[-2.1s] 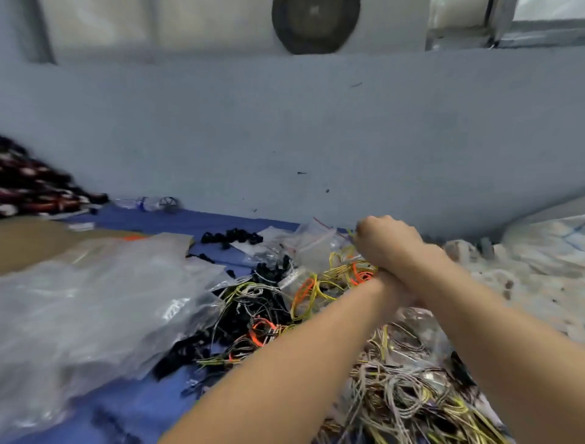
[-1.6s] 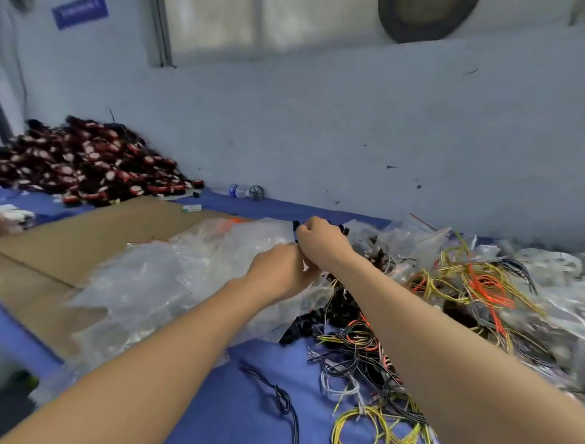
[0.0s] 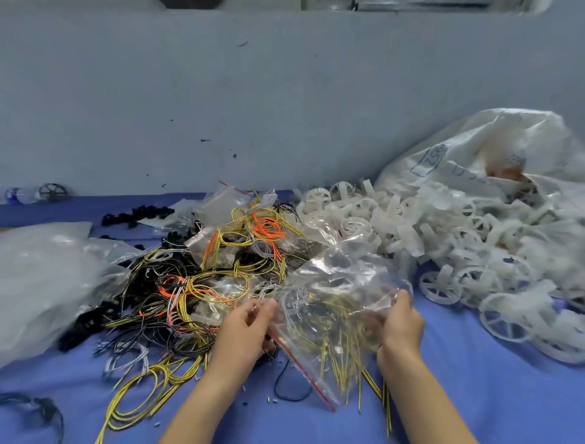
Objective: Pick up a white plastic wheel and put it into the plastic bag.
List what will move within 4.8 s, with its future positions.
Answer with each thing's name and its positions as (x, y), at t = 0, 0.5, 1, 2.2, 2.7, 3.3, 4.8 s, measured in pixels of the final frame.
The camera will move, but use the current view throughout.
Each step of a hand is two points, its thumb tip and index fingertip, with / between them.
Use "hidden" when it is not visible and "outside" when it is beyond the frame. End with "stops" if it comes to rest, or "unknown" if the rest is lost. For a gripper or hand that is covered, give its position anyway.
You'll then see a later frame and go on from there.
clear zip bag with red seal: (334, 320) (298, 344) (300, 348) (300, 360) (298, 372) (308, 358) (349, 355)
left hand: (272, 299)/(279, 316) (238, 294)/(252, 298) (240, 296)/(251, 306) (239, 300)/(243, 306) (276, 333)/(278, 307) (271, 327)/(273, 301) (284, 333)/(284, 314)
right hand: (401, 295)/(381, 292) (371, 272)/(372, 266) (349, 282)/(350, 308) (284, 305)/(285, 280) (293, 323)/(295, 293) (354, 307)/(358, 284) (287, 315)/(289, 294)

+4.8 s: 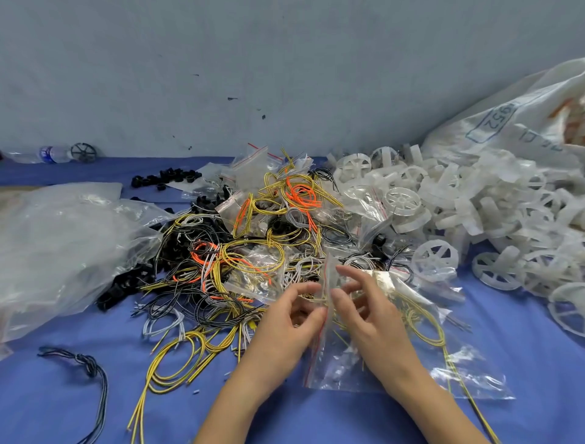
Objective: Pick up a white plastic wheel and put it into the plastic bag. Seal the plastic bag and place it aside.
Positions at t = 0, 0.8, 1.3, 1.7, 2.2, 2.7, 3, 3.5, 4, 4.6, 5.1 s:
clear zip bag with red seal: (402, 339) (407, 316) (434, 311) (421, 319) (419, 316) (423, 314) (426, 316) (424, 311) (426, 291) (428, 295) (419, 298)
coiled gray wire bundle: (302, 270) (302, 270) (306, 262) (309, 257) (285, 253) (341, 291) (345, 280) (359, 273) (422, 288) (437, 293) (450, 297)
left hand: (325, 308)/(326, 289) (318, 298)/(320, 295) (305, 261)/(304, 252) (304, 255)/(301, 260) (278, 234)/(290, 223) (327, 285)/(332, 286) (329, 278)/(340, 269) (338, 274)/(352, 256) (354, 281)/(374, 271) unknown
right hand: (333, 291)/(334, 268) (348, 298)/(335, 287) (429, 277)/(422, 269) (373, 285)/(357, 281) (369, 279)/(360, 272) (356, 285)/(351, 272) (351, 287)/(346, 278) (369, 281)/(368, 258) (364, 284)/(356, 262) (359, 297)/(345, 275) (364, 277)/(354, 270)

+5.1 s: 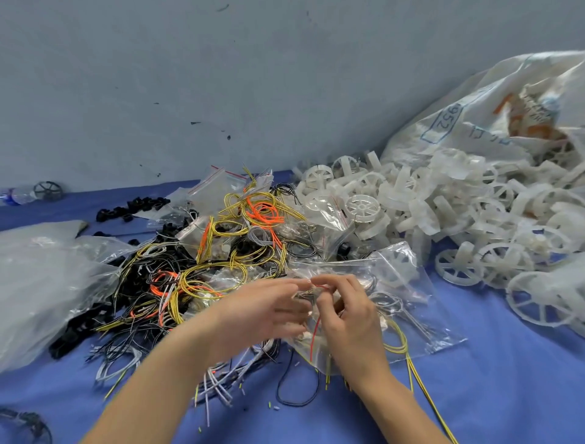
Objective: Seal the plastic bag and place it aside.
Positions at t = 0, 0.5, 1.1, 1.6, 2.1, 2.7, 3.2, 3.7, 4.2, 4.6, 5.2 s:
coiled gray wire bundle: (390, 307) (392, 304) (391, 301) (388, 302) (388, 303) (387, 304) (394, 305) (403, 312) (399, 316) stops
coiled gray wire bundle: (261, 236) (261, 236) (240, 222) (189, 226) (241, 271) (299, 296) (344, 300) (396, 304) (395, 308) stops
coiled orange wire bundle: (263, 213) (263, 213) (263, 213) (263, 213) (263, 213) (263, 213) (263, 213) (263, 213) (263, 213) (263, 213) (255, 269)
left hand: (297, 289)/(312, 291) (264, 195)/(240, 182) (257, 227)/(251, 228) (203, 233)/(202, 224) (226, 262)/(245, 273) (300, 300)/(317, 291) (336, 294)/(363, 287) (342, 293)/(362, 285) (236, 267)/(248, 259) (241, 271)/(249, 256) (256, 283)/(254, 259)
right hand: (320, 291)/(309, 286) (317, 288)/(307, 285) (319, 287)/(308, 286) (321, 286)/(309, 284) (321, 287)/(308, 284) (307, 292)/(298, 287) (307, 298)/(294, 286) (321, 287)/(308, 279) (300, 303)/(290, 293) (295, 307)/(287, 298) (326, 284)/(315, 276)

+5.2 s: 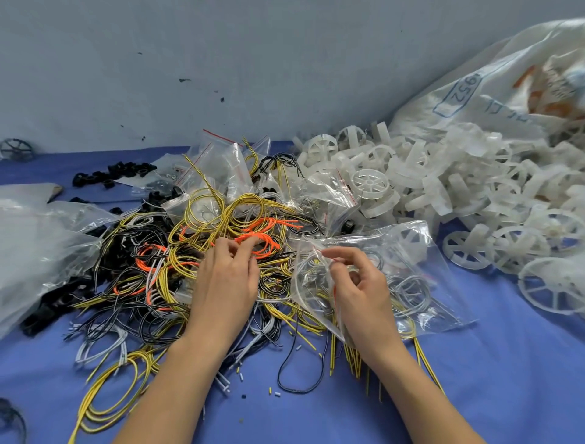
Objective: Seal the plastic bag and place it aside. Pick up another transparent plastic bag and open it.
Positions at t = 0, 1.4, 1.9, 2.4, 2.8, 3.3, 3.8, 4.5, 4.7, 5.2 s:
clear zip bag with red seal: (384, 288) (380, 286) (388, 287) (379, 285) (347, 300) (347, 298) (335, 298) (329, 301) (333, 297) (354, 291)
coiled gray wire bundle: (414, 300) (416, 301) (423, 301) (413, 293) (395, 295) (376, 297) (354, 305) hidden hidden hidden
coiled gray wire bundle: (407, 293) (408, 293) (413, 294) (407, 288) (389, 290) (371, 291) (344, 299) hidden hidden hidden
coiled orange wire bundle: (257, 244) (309, 273) (348, 265) (384, 258) (402, 274) (374, 270) (350, 260) (224, 257) (165, 240) (266, 295)
left hand: (254, 260)/(253, 233) (299, 267)/(302, 286) unknown
right hand: (332, 263)/(321, 255) (309, 274)/(305, 262) (307, 285)/(298, 268) (297, 287)/(288, 268) (408, 270)/(416, 254) (423, 253)/(410, 255) (394, 256)/(392, 239) (357, 276)/(359, 254) (358, 266)/(353, 251) (280, 278)/(290, 281)

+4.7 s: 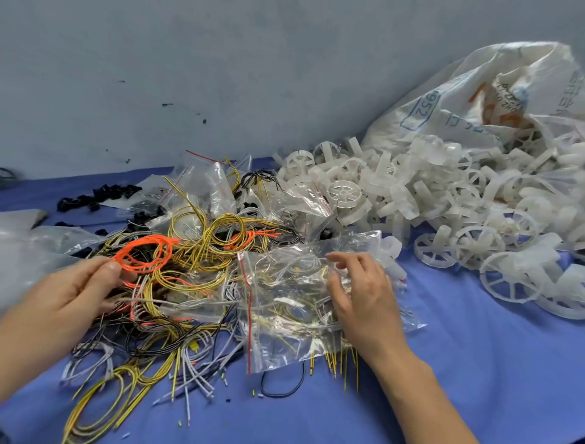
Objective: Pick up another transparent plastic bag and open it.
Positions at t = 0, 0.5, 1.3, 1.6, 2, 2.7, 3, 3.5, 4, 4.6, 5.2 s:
clear zip bag with red seal: (311, 302) (327, 294) (336, 289) (333, 291) (335, 289) (329, 288) (336, 287) (333, 286) (322, 294) (328, 289) (319, 291)
coiled orange wire bundle: (144, 255) (243, 297) (355, 289) (349, 288) (349, 288) (348, 289) (347, 290) (352, 299) (353, 311) (348, 295) (343, 295)
coiled yellow wire bundle: (227, 233) (227, 233) (227, 233) (227, 233) (228, 236) (212, 302) (266, 313) (304, 301) (347, 287) (362, 296) (361, 299)
left hand: (100, 266)/(120, 270) (224, 302)/(234, 322) (294, 283)/(314, 287) (205, 242)/(220, 235) (214, 226)/(204, 226) (201, 280)/(213, 276) (264, 275)/(271, 291) (266, 273)/(278, 273) (243, 252)/(239, 246) (249, 275)/(269, 262) (95, 283)/(108, 265)
right hand: (332, 271)/(327, 257) (259, 287)/(269, 289) (281, 262)/(285, 269) (281, 269)/(283, 284) (284, 270)/(286, 285) (270, 277)/(279, 281) (267, 284)/(276, 284) (246, 263)/(252, 264) (238, 271)/(237, 267) (262, 259)/(258, 259) (268, 267)/(262, 272)

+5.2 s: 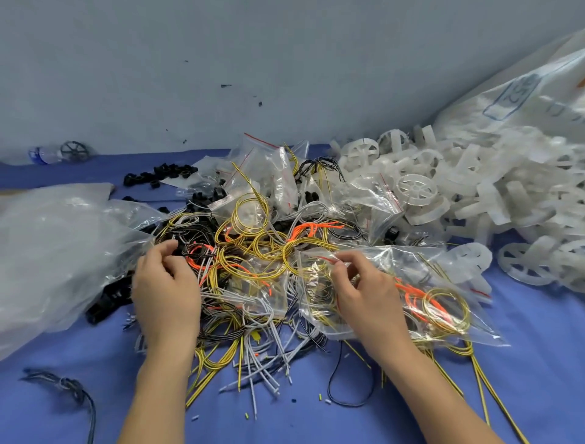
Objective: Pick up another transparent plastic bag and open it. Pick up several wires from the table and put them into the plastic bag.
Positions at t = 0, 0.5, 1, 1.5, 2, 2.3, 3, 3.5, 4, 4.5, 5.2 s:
clear zip bag with red seal: (393, 295) (393, 295) (392, 295) (389, 304) (390, 301) (394, 297) (410, 289) (400, 297) (356, 297) (348, 292) (359, 298)
coiled gray wire bundle: hidden hidden hidden hidden hidden hidden hidden hidden (375, 318) (370, 314) (364, 316)
coiled gray wire bundle: hidden hidden hidden hidden hidden hidden hidden hidden (370, 315) (364, 311) (354, 309)
coiled orange wire bundle: (423, 304) (423, 303) (423, 305) (421, 304) (421, 305) (429, 309) (443, 309) (438, 307) (408, 304) (402, 299) (390, 300)
coiled yellow wire bundle: (446, 311) (446, 311) (446, 312) (444, 308) (445, 310) (448, 313) (461, 312) (463, 313) (429, 311) (422, 306) (408, 312)
white plastic wheel: (466, 263) (466, 263) (466, 263) (466, 263) (466, 263) (466, 263) (466, 263) (466, 263) (468, 260) (421, 219) (342, 217)
left hand: (167, 260)/(177, 243) (197, 266)/(197, 240) (180, 271)/(169, 251) (184, 266)/(194, 262) (184, 269)/(193, 260) (183, 243)/(172, 226) (357, 268)/(376, 279) (321, 255)/(340, 253) (281, 242)/(300, 244) (256, 232)/(277, 227) (313, 228)/(318, 215)
right hand: (336, 263)/(329, 267) (333, 264)/(327, 270) (336, 264)/(329, 270) (308, 298)/(303, 288) (321, 279)/(317, 276) (342, 260)/(333, 259) (347, 261)/(344, 255) (331, 268)/(326, 262) (470, 258)/(491, 244) (428, 225)/(439, 202) (395, 238)/(396, 222)

